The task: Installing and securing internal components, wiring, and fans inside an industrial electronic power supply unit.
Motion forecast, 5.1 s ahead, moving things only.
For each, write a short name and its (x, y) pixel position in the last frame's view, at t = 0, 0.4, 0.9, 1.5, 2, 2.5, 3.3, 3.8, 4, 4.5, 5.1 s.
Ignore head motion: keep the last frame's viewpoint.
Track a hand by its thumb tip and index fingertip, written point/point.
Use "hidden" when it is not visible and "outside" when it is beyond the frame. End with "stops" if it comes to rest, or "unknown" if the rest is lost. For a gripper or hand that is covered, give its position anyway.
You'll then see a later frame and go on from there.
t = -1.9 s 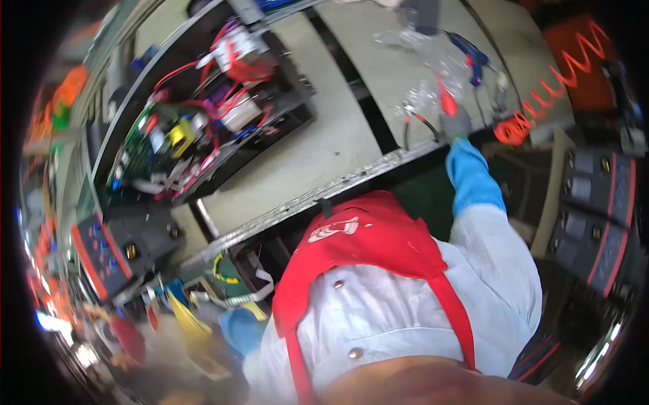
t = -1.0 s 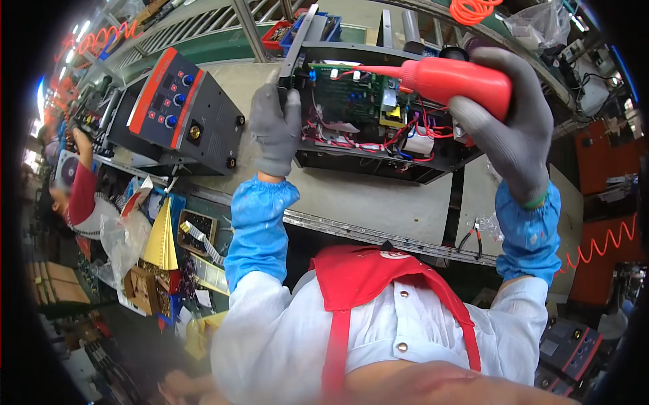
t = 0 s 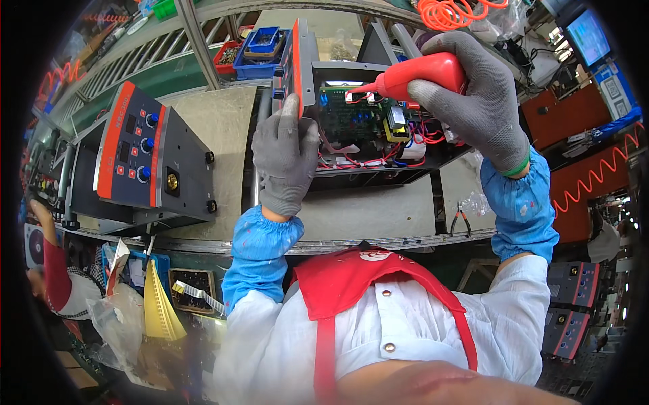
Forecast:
red squeeze glue bottle: (420, 77) (423, 82) (453, 90) (442, 81) (445, 85) (471, 164) (447, 163) (441, 161) (439, 157) (428, 159) (428, 158)
open power supply chassis with circuit board: (377, 122) (377, 122) (383, 124) (380, 123) (376, 126) (359, 127) (326, 122) (322, 115) (322, 112) stops
left hand: (308, 126)/(294, 96) (308, 127)/(292, 97) (362, 102)/(326, 60) (353, 92)/(319, 58) (351, 93)/(318, 62) (304, 108)/(283, 80) (271, 67)/(262, 53) (277, 51)/(266, 38) (277, 50)/(264, 39) (276, 54)/(269, 42) (281, 50)/(272, 36)
right hand: (415, 88)/(427, 51) (422, 93)/(431, 56) (461, 98)/(464, 65) (446, 90)/(449, 58) (450, 94)/(449, 65) (481, 170)/(486, 155) (446, 170)/(458, 159) (433, 167)/(451, 158) (430, 163)/(450, 154) (425, 164)/(438, 156) (421, 162)/(440, 157)

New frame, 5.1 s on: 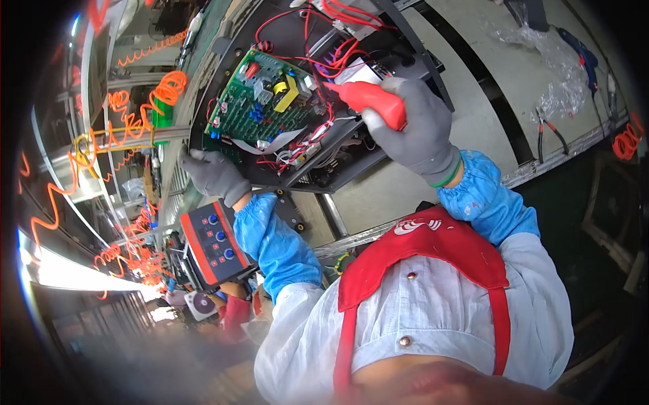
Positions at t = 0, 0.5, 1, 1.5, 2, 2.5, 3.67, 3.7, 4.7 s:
red squeeze glue bottle: (371, 101) (376, 105) (413, 98) (389, 88) (389, 93) (391, 89) (370, 125) stops
open power supply chassis with circuit board: (306, 96) (312, 95) (300, 99) (300, 100) (300, 99) (310, 104) (311, 100) (311, 100) (320, 99)
left hand: (192, 151)/(182, 148) (190, 151)/(181, 147) (184, 153)/(177, 148) (184, 155)/(178, 150) (185, 152)/(178, 148) (192, 144)/(183, 141) (190, 130)/(181, 124) (190, 129)/(181, 123) (198, 115)/(188, 110)
right hand: (370, 111)/(386, 86) (373, 117)/(390, 88) (414, 105)/(428, 85) (387, 95)/(401, 74) (388, 98)/(402, 78) (398, 87)/(404, 74) (363, 133)/(382, 116) stops

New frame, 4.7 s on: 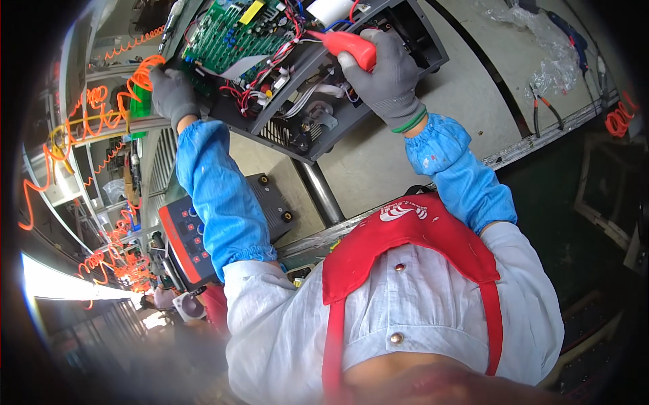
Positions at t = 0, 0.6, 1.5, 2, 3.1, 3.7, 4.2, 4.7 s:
red squeeze glue bottle: (348, 48) (348, 63) (359, 70) (363, 70) (350, 62) (349, 62) (324, 76) (317, 77)
open power supply chassis with circuit board: (299, 56) (304, 49) (280, 50) (277, 50) (301, 48) (301, 52) (302, 59) (299, 62)
left hand: (168, 70)/(159, 67) (177, 59)/(170, 55) (178, 66)/(170, 60) (180, 66)/(171, 61) (174, 67)/(166, 62) (175, 62)/(165, 61) (179, 60)/(171, 57) (178, 61)/(170, 56)
right hand: (342, 57)/(364, 35) (344, 74)/(362, 53) (356, 83)/(377, 64) (362, 82)/(383, 62) (344, 73)/(369, 54) (340, 71)/(368, 50) (322, 83)/(336, 58) (316, 83)/(328, 58)

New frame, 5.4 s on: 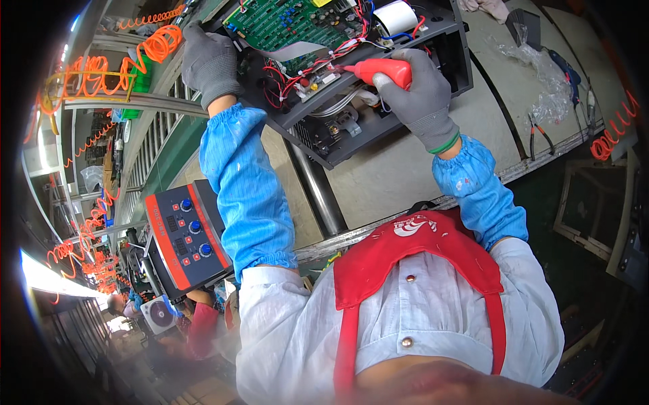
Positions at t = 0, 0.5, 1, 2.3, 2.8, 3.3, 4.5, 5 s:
red squeeze glue bottle: (381, 72) (391, 77) (326, 66) (321, 64) (324, 67) (322, 67) (326, 51) (357, 67)
right hand: (376, 77)/(396, 57) (392, 81)/(406, 60) (322, 77)/(340, 50) (316, 72)/(332, 49) (320, 74)/(335, 48) (320, 76)/(333, 49) (325, 51)/(345, 38) (356, 72)/(370, 46)

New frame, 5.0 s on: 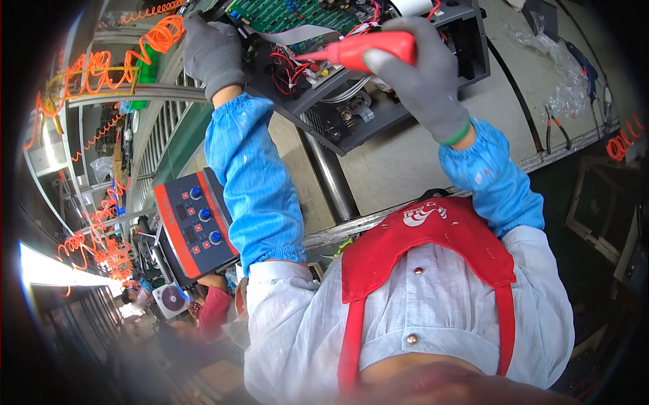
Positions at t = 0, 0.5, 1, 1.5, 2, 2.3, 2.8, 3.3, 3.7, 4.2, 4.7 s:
red squeeze glue bottle: (369, 51) (340, 99) (335, 97) (339, 97) (344, 85) (351, 87) (340, 93) (350, 94) (342, 96) (345, 94) (303, 119)
left hand: (210, 22)/(199, 18) (210, 17)/(204, 13) (214, 13)/(209, 11) (213, 14)/(207, 13) (210, 22)/(202, 15) (214, 25)/(200, 23) (213, 28)/(199, 19) (215, 26)/(198, 19) (210, 27)/(200, 17) (223, 18)/(211, 8) (229, 7)/(216, 1)
right hand: (367, 56)/(382, 28) (344, 111)/(344, 85) (338, 106)/(337, 84) (342, 105)/(340, 81) (344, 92)/(347, 65) (350, 95)/(356, 66) (341, 102)/(343, 76) (349, 104)/(353, 76) (344, 104)/(347, 80) (349, 104)/(346, 75) (317, 128)/(296, 115)

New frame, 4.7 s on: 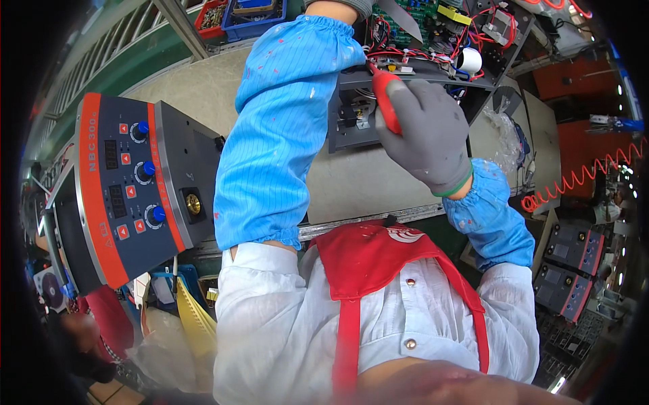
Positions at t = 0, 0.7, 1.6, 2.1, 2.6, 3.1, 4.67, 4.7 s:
red squeeze glue bottle: (387, 97) (376, 96) (409, 114) (395, 158) (374, 152) (377, 153) (403, 147) (408, 148)
open power supply chassis with circuit board: (426, 63) (424, 61) (424, 63) (408, 88) (400, 89) (396, 90) (389, 77) (390, 77)
right hand: (389, 113)/(393, 90) (379, 110)/(380, 86) (406, 126)/(425, 101) (392, 166)/(410, 150) (370, 160)/(387, 144) (373, 161)/(390, 146) (401, 152)/(420, 142) (405, 153)/(423, 143)

